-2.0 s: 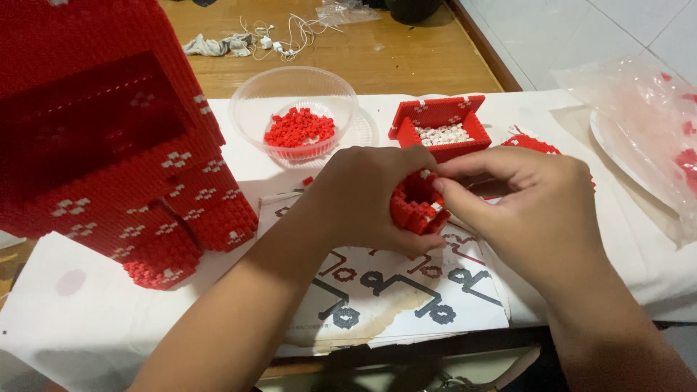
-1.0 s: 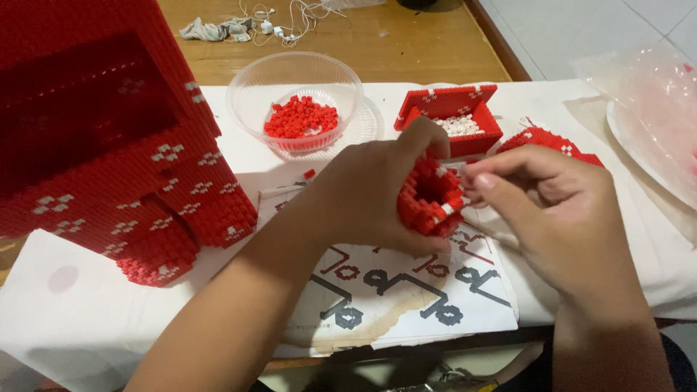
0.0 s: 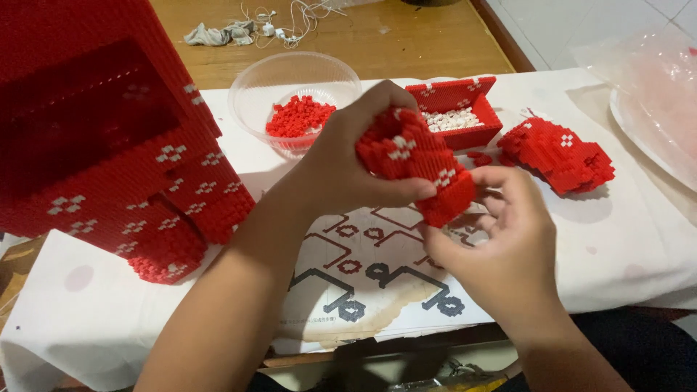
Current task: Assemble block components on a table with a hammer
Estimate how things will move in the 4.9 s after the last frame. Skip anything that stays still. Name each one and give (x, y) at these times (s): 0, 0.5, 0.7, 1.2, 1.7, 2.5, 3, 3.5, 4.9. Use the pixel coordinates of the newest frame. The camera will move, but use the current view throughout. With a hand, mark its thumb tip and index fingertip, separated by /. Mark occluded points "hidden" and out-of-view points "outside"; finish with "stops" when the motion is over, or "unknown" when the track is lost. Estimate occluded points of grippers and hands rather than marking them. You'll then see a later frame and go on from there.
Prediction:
red hollow block assembly with white flowers: (417, 166) (446, 162) (448, 161) (438, 171) (419, 161) (444, 198) (439, 204) stops
small white hammer: hidden hidden hidden hidden (474, 220) (567, 177) (593, 120) hidden (566, 56)
left hand: (432, 193)/(412, 128) (437, 179)/(418, 118) (440, 182)/(423, 117) (460, 220)/(474, 134) (458, 170)/(442, 158) (463, 221)/(474, 178) (458, 225)/(466, 193) (456, 225)/(467, 186) (457, 234)/(464, 198)
right hand: (426, 229)/(464, 182) (451, 208)/(516, 150) (459, 203)/(519, 148) (478, 216)/(493, 160) (486, 235)/(484, 218) (608, 216)/(570, 221) (640, 172)/(601, 171) (588, 175)/(554, 175) (669, 239)/(630, 159)

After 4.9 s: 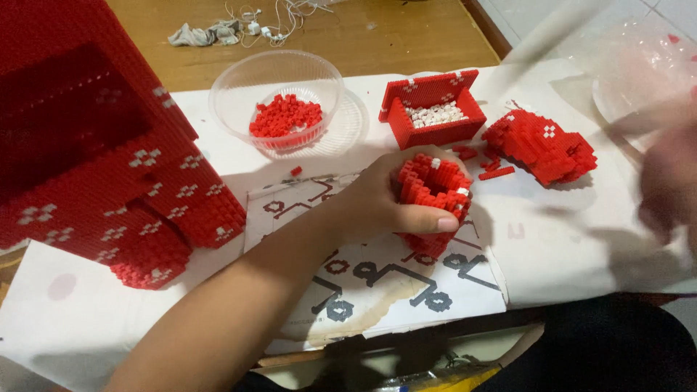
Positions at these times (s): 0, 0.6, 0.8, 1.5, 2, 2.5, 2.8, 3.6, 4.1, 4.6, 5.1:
red hollow block assembly with white flowers: (433, 200) (433, 201) (433, 202) (430, 201) (436, 193) (332, 94) (334, 109) (329, 142) (335, 144) (337, 147) (340, 153)
small white hammer: (555, 44) (516, 157) (517, 164) (498, 191) (493, 181) hidden hidden hidden hidden hidden hidden
left hand: (452, 225)/(458, 189) (450, 225)/(452, 186) (451, 229)/(460, 185) (442, 213)/(456, 177) (437, 187)/(455, 161) (274, 85)/(308, 44) (294, 117)/(313, 60) (259, 137)/(305, 96) (264, 140)/(310, 98) (271, 140)/(315, 105) (288, 146)/(326, 113)
right hand: (661, 223)/(621, 146) (582, 184)/(551, 178) (569, 188)/(543, 194) (501, 215)/(518, 184) (435, 256)/(458, 220) (371, 137)/(404, 78) (369, 159)/(383, 103) (353, 203)/(390, 122) (360, 206)/(398, 128) (354, 207)/(394, 130) (361, 208)/(398, 129)

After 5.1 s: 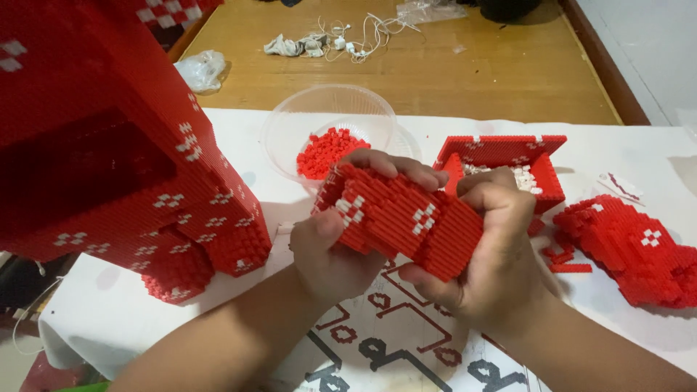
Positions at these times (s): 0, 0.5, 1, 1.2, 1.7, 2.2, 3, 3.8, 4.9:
red hollow block assembly with white flowers: (399, 218) (405, 210) (451, 202) (448, 202) (450, 198) (457, 195) (447, 201) (493, 154) (484, 152)
left hand: (340, 213)/(390, 180) (414, 248)/(423, 169) (435, 202)/(470, 170) (436, 208)/(466, 183) (435, 201)/(428, 127) (432, 197)/(439, 128) (422, 192)/(435, 141) (450, 222)/(424, 148) (431, 191)/(437, 137)
right hand: (411, 277)/(474, 195) (410, 259)/(448, 162) (421, 253)/(486, 144) (426, 250)/(473, 155) (430, 239)/(471, 153) (429, 225)/(473, 147) (426, 224)/(458, 147) (487, 160)/(503, 120) (487, 220)/(484, 135)

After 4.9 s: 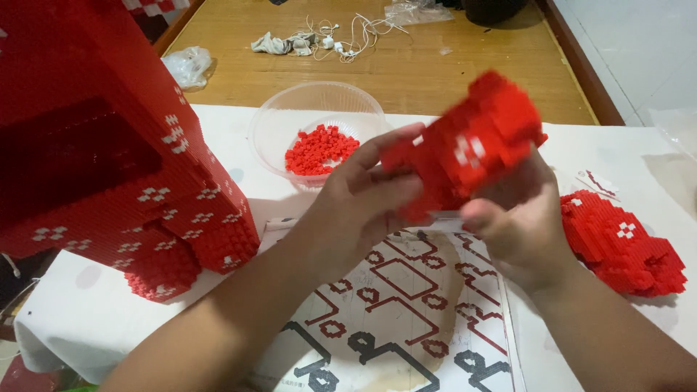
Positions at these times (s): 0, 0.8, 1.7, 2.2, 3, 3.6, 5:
red hollow block assembly with white flowers: (466, 147) (448, 182) (427, 236) (415, 248) (429, 213) (444, 227) (419, 222)
left hand: (415, 185)/(421, 133) (424, 194)/(431, 155) (425, 299)/(423, 184) (415, 305)/(417, 198) (415, 234)/(425, 166) (428, 272)/(429, 180) (401, 202)/(430, 196)
right hand: (468, 212)/(467, 130) (413, 228)/(478, 142) (443, 292)/(440, 203) (438, 297)/(429, 216) (446, 255)/(435, 157) (452, 279)/(452, 187) (550, 169)/(526, 125)

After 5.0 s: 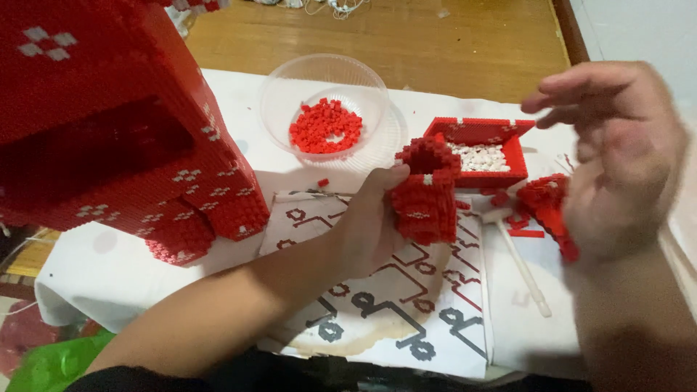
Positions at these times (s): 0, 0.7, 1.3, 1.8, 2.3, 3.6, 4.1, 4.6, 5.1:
red hollow block assembly with white flowers: (426, 192) (437, 210) (440, 211) (445, 210) (445, 211) (452, 215) (428, 206) (451, 220) (478, 248)
small white hammer: (516, 258) (510, 233) (542, 222) (560, 191) (521, 236) (648, 196) (518, 258) (515, 250) (515, 250)
left hand: (409, 170)/(438, 163) (429, 198)/(449, 194) (435, 203)/(453, 193) (438, 204)/(455, 195) (445, 206)/(472, 197) (448, 212)/(467, 197) (411, 155)/(455, 190) (440, 199)/(476, 193) (487, 290)/(490, 219)
right hand: (592, 141)/(565, 87) (527, 271)/(547, 261) (586, 261)/(557, 244) (631, 268)/(607, 249) (571, 273)/(551, 250) (590, 284)/(560, 263) (559, 285)/(552, 279) (503, 295)/(538, 225) (503, 282)/(522, 254)

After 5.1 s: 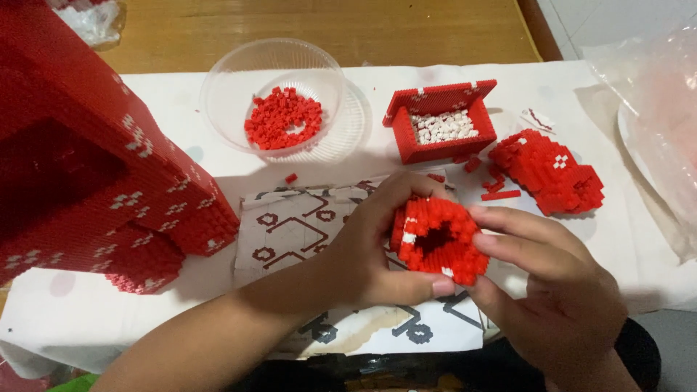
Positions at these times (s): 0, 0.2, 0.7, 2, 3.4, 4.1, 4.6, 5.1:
red hollow block assembly with white flowers: (438, 240) (436, 236) (401, 195) (404, 206) (394, 230) (397, 237) (398, 229) (404, 209)
red hollow block assembly with white flowers: (547, 172) (547, 172) (532, 165) (466, 206) (459, 227) (458, 234) (459, 227) (458, 216)
left hand: (450, 287)/(445, 207) (446, 281)/(440, 199) (413, 217)/(414, 174) (379, 171)/(402, 198) (416, 270)/(408, 185) (418, 272)/(412, 195) (418, 264)/(408, 183) (421, 243)/(408, 167)
right hand: (470, 270)/(484, 238) (476, 260)/(489, 224) (519, 190)/(556, 146) (452, 242)/(490, 170) (439, 276)/(486, 188) (437, 274)/(488, 191) (443, 264)/(488, 185) (453, 247)/(486, 167)

